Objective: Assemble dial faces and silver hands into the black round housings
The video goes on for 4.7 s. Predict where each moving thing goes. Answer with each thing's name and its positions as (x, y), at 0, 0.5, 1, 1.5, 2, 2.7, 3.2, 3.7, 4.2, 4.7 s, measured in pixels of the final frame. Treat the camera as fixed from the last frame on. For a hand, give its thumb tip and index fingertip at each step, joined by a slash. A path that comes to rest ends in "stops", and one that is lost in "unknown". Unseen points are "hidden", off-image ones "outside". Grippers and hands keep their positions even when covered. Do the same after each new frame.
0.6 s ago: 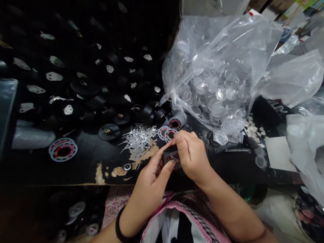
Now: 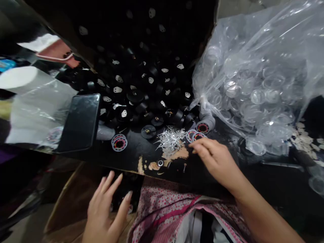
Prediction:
black round housing: (148, 132) (146, 136) (171, 157) (186, 153) (190, 157) (163, 157) (165, 150) (181, 152) (180, 158) (192, 159)
red and grey dial face: (199, 138) (199, 141) (201, 141) (188, 153) (191, 158) (163, 157) (165, 150) (183, 152) (188, 156) (192, 159)
silver pointer needle: hidden hidden hidden hidden hidden hidden (182, 153) (184, 155) (185, 163) (193, 159)
left hand: (133, 191)/(128, 173) (150, 141)/(143, 127) (163, 150)/(173, 147) (180, 150)/(185, 144) (188, 158)/(190, 148) (163, 155)/(166, 152) (164, 150)/(168, 143) (183, 155)/(182, 146) (187, 162)/(181, 153) (188, 154)/(194, 152)
right hand: (192, 147)/(187, 150) (199, 147)/(198, 142) (203, 140)/(198, 134) (195, 149)/(186, 146) (193, 154)/(196, 150) (185, 144)/(185, 144) (184, 153)/(186, 156) (188, 155)/(189, 160) (188, 161)/(192, 172) (302, 158)/(295, 153)

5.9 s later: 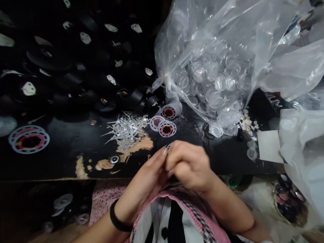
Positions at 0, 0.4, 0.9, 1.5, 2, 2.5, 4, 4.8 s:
black round housing: (168, 148) (172, 150) (164, 148) (159, 144) (157, 150) (159, 146) hidden hidden
black round housing: hidden hidden hidden hidden hidden hidden (95, 80) (131, 147)
red and grey dial face: hidden (172, 150) (166, 149) (159, 144) (157, 150) (161, 148) hidden hidden
silver pointer needle: hidden (172, 150) hidden hidden (157, 150) hidden hidden hidden
clear plastic cover: hidden hidden hidden hidden (190, 80) (161, 147) hidden hidden
left hand: (170, 146)/(174, 146) (162, 145)/(168, 145) (163, 146)/(163, 139) (157, 142)/(159, 139) (161, 144)/(157, 139) (162, 144)/(162, 130) (59, 72)/(95, 69) (112, 142)/(136, 134)
right hand: (181, 159)/(178, 174) (243, 139)/(236, 138) (168, 148)/(167, 149) (162, 142)/(162, 144) (188, 81)/(189, 72) (162, 136)/(154, 134) (169, 132)/(170, 122) (158, 138)/(163, 135)

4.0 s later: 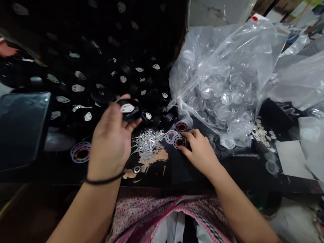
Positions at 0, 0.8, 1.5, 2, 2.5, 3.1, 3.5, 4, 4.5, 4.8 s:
black round housing: (129, 110) (152, 159) (163, 154) (167, 159) (141, 169) (138, 156) (154, 154) (155, 158) (155, 160) (155, 161)
red and grey dial face: (180, 142) (177, 145) (166, 155) (169, 160) (141, 170) (139, 156) (155, 154) (158, 159) (158, 162) (158, 163)
silver pointer needle: hidden hidden hidden hidden hidden (156, 155) (158, 157) (160, 161) (160, 164) (159, 166)
left hand: (112, 110)/(128, 102) (139, 155)/(155, 148) (153, 151)/(161, 144) (162, 160)/(165, 149) (141, 170)/(142, 161) (134, 155)/(140, 150) (156, 154)/(154, 147) (159, 161)/(156, 154) (161, 164)/(155, 158) (159, 166)/(155, 159)
right hand: (181, 145)/(181, 136) (172, 151)/(176, 148) (173, 150)/(166, 147) (170, 154)/(175, 154) (159, 153)/(159, 154) (156, 154)/(160, 155) (160, 156)/(161, 161) (164, 160)/(165, 166) (164, 162)/(167, 169) (163, 165)/(167, 171)

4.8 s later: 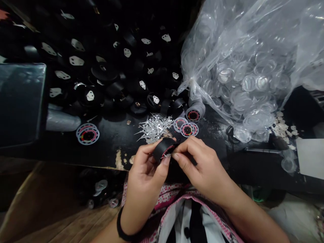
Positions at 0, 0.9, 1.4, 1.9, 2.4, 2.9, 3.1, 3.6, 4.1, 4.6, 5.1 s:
black round housing: (164, 149) (174, 148) (199, 153) (199, 151) (197, 153) (194, 149) (190, 147) (186, 145) (187, 149) (183, 146) (183, 140)
red and grey dial face: (168, 151) (174, 148) (199, 153) (198, 151) (197, 152) (195, 150) (193, 150) (189, 150) (187, 150) (183, 146) (183, 140)
silver pointer needle: (170, 155) (175, 148) (199, 153) (198, 151) (196, 151) hidden hidden hidden (187, 150) (182, 146) (183, 140)
metal rod tool: (263, 151) (263, 151) (209, 156) (227, 160) (266, 149) (268, 150) stops
clear plastic cover: hidden hidden hidden hidden hidden hidden hidden hidden (217, 103) (215, 110) (183, 140)
left hand: (169, 154)/(165, 147) (173, 143)/(174, 140) (196, 149)/(200, 149) (196, 149)/(198, 149) (189, 147)/(196, 149) (191, 146)/(192, 139) (191, 148)/(189, 139) (186, 146)/(183, 137) (192, 147)/(188, 142) (186, 141)/(184, 137) (172, 135)/(181, 131)
right hand: (174, 154)/(178, 161) (280, 143)/(268, 140) (225, 152)/(221, 164) (200, 160)/(204, 171) (282, 143)/(275, 143) (203, 153)/(200, 152) (196, 149)/(195, 152) (199, 136)/(197, 139) (214, 106)/(214, 101) (216, 111)/(218, 112) (195, 138)/(185, 128)

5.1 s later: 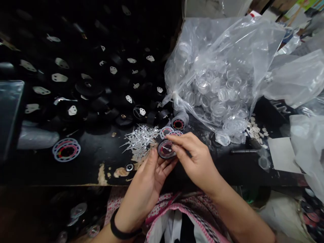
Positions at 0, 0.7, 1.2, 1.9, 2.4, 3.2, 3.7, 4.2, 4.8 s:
black round housing: (167, 149) (161, 162) (79, 217) hidden hidden hidden hidden hidden hidden
black round housing: (124, 119) (124, 119) (124, 119) (118, 128) (149, 155) (159, 155) (134, 167) (135, 152) (150, 150)
red and grey dial face: (167, 149) (161, 167) hidden hidden hidden hidden hidden hidden hidden
red and grey dial face: (176, 134) (176, 134) (176, 134) (174, 139) (170, 145) (159, 156) (133, 167) (132, 153) (149, 150)
clear plastic cover: (167, 148) (161, 167) hidden hidden hidden hidden hidden hidden hidden
left hand: (156, 145)/(166, 141) (168, 166)/(165, 149) (86, 214)/(85, 205) (129, 134)/(120, 122) (136, 148)/(148, 143) (157, 158)/(159, 145) (134, 166)/(136, 160) (135, 152)/(140, 146) (150, 150)/(147, 142)
right hand: (177, 146)/(168, 137) (164, 140)/(166, 156) (167, 145)/(165, 155) (179, 142)/(178, 134) (172, 139)/(174, 135) (165, 150)/(170, 149) (155, 144)/(156, 145) (154, 149)/(152, 150) (156, 153)/(157, 158)

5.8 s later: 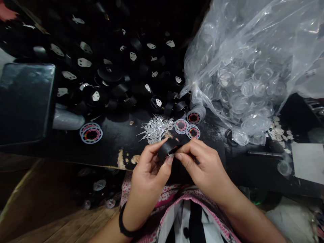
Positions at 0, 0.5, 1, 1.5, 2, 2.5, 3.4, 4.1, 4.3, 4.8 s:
black round housing: (168, 149) (168, 152) (193, 152) (199, 154) (196, 152) (196, 153) (194, 145) (188, 145) (186, 144) (190, 146)
red and grey dial face: (180, 148) (187, 150) (193, 152) (199, 154) (196, 150) (196, 153) (194, 145) (189, 146) stops
silver pointer needle: (173, 155) (184, 153) (192, 152) (198, 154) hidden hidden (193, 145) (192, 146) stops
metal rod tool: (265, 154) (265, 154) (265, 154) (209, 154) hidden hidden (278, 158) stops
clear plastic cover: hidden hidden (243, 136) (243, 136) (243, 136) (243, 136) (243, 136) (243, 136) (243, 136) (241, 126)
left hand: (173, 153)/(168, 143) (171, 158)/(167, 143) (184, 149)/(188, 145) (199, 150)/(200, 151) (198, 151)/(198, 151) (197, 149)/(199, 149) (191, 140)/(188, 137) (184, 142)/(186, 136) stops
right hand: (177, 153)/(179, 162) (173, 153)/(176, 165) (282, 149)/(276, 144) (219, 156)/(212, 169) (207, 173)/(205, 179) (223, 157)/(220, 171) (234, 115)/(252, 108) (192, 149)/(190, 149) (191, 145)/(190, 149) (232, 130)/(231, 122)

